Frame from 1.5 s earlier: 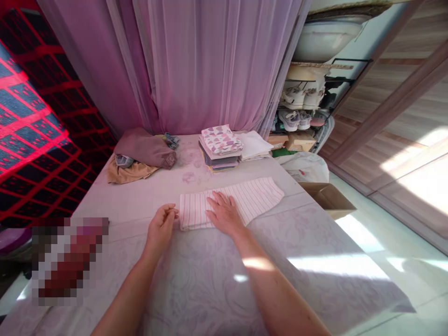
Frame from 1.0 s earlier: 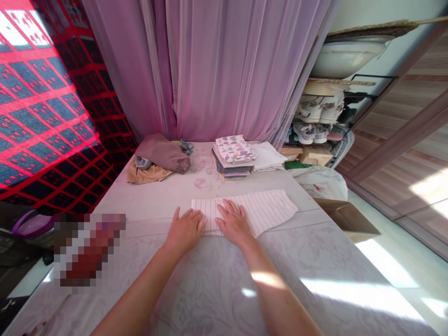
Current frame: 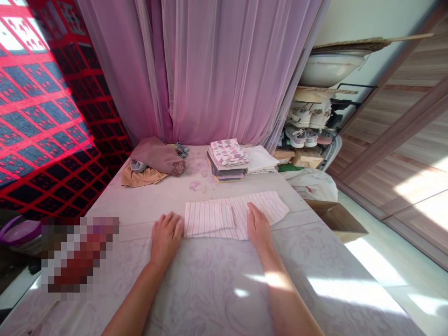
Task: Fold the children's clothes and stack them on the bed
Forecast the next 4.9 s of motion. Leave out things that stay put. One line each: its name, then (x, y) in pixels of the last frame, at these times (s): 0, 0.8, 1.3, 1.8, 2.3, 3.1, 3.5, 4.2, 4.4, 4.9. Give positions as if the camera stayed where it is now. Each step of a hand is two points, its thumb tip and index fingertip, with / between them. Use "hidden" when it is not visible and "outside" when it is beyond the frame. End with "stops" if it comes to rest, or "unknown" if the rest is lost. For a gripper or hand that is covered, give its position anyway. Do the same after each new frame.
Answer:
pink and white striped pants: (239, 214) (241, 208) (235, 208) (197, 218) (212, 220) (226, 210) (221, 214) stops
left hand: (179, 222)/(181, 217) (193, 218)/(189, 214) (191, 214)/(190, 215) (151, 204)/(149, 202) (217, 198)/(215, 191) (221, 220)/(214, 205) (220, 216)/(212, 200) (189, 206)/(189, 198) (175, 208)/(174, 201) (172, 207)/(171, 200)
right hand: (250, 213)/(245, 203) (231, 222)/(226, 215) (235, 221)/(230, 212) (234, 220)/(229, 210) (234, 186)/(222, 189) (250, 206)/(244, 192) (229, 209)/(227, 199) (244, 205)/(244, 203) (240, 206)/(243, 209) (237, 201)/(237, 202)

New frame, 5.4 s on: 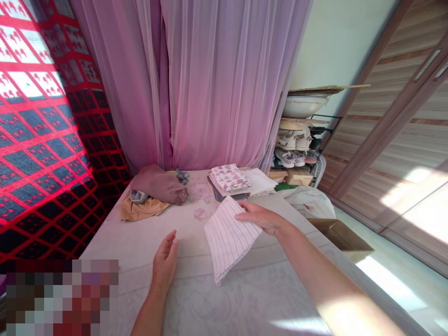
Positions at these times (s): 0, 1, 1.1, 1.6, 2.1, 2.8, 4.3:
pink and white striped pants: (230, 235) (269, 150) (267, 155) (256, 174) (258, 176) stops
left hand: (177, 240)/(175, 232) (178, 243)/(175, 236) (178, 243)/(176, 236) (181, 245)/(178, 237) (181, 245)/(178, 237) (181, 243)/(180, 236) (184, 204)/(184, 197)
right hand: (234, 219)/(231, 211) (278, 148)/(278, 149) unknown

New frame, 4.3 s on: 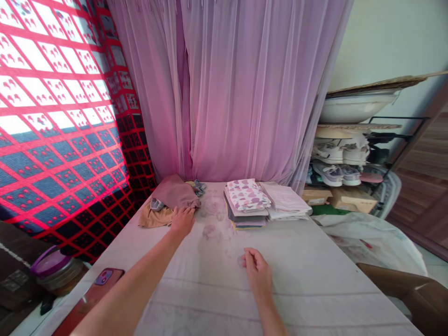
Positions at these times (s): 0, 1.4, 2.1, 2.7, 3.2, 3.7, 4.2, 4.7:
brown pants with flower detail: (175, 193) (223, 256) (240, 263) (239, 268) (229, 257) (225, 269) (228, 283) (229, 288)
left hand: (194, 217)/(196, 210) (184, 253)/(179, 236) (213, 228)/(212, 210) (198, 245)/(196, 241) (180, 232)/(172, 229) (178, 242)/(174, 238) (172, 321)/(156, 321) (180, 253)/(183, 238)
right hand: (247, 251)/(243, 254) (268, 264)/(263, 246) (301, 269)/(292, 261) (319, 298)/(301, 293) (316, 273)/(299, 266) (316, 272)/(299, 262) (319, 293)/(293, 272) (288, 260)/(292, 253)

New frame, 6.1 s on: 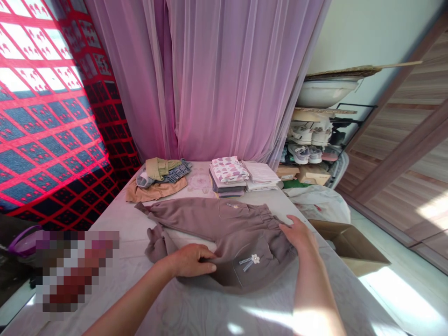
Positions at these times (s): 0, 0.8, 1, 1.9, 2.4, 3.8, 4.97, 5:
brown pants with flower detail: (224, 237) (222, 242) (223, 243) (216, 243) (211, 238) (224, 242) (223, 237) (223, 237)
left hand: (214, 270)/(217, 270) (152, 212)/(151, 213) (151, 212)/(143, 210) (153, 226)/(157, 225) (148, 229)/(152, 230) (170, 223)/(171, 212) (161, 223)/(166, 217) (160, 223)/(166, 217)
right hand: (282, 225)/(287, 217) (260, 209)/(264, 210) (261, 207)/(267, 206) (208, 238)/(208, 240) (209, 249)/(209, 253) (222, 212)/(225, 203) stops

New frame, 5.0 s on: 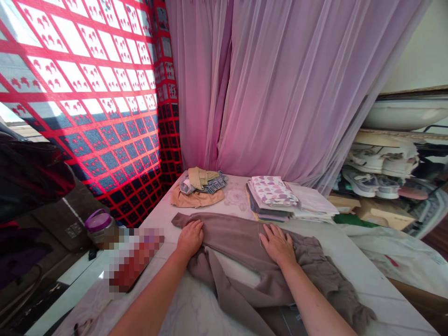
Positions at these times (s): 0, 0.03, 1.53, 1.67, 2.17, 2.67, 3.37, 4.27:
left hand: (200, 230)/(205, 225) (200, 230)/(205, 225) (210, 223)/(211, 217) (215, 231)/(213, 221) (210, 236)/(212, 230) unknown
right hand: (263, 235)/(264, 226) (263, 235)/(264, 225) (263, 235)/(265, 225) (263, 235)/(264, 226) (263, 235)/(264, 226) (283, 240)/(275, 236) (324, 290)/(321, 291) (350, 294)/(351, 301)

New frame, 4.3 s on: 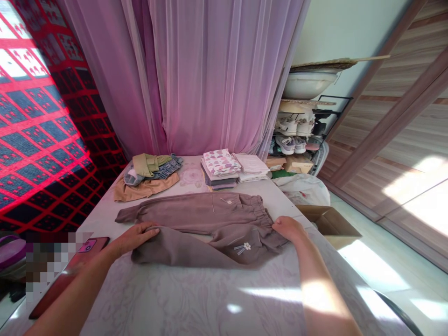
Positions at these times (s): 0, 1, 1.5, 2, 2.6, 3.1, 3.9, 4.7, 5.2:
brown pants with flower detail: (216, 231) (215, 229) (213, 229) (210, 227) (198, 226) (202, 214) (205, 194) (211, 222) (208, 225)
left hand: (162, 229)/(164, 229) (162, 230)/(164, 228) (163, 230)/(164, 227) (154, 225)/(157, 229) (134, 210)/(131, 216) (147, 203)/(144, 203) unknown
right hand: (274, 225)/(275, 229) (261, 200)/(259, 201) (266, 213)/(265, 211) (282, 242)/(270, 230) (276, 215)/(275, 221) (249, 194)/(252, 198) (263, 189)/(263, 182) (272, 223)/(264, 215) (275, 227)/(262, 222)

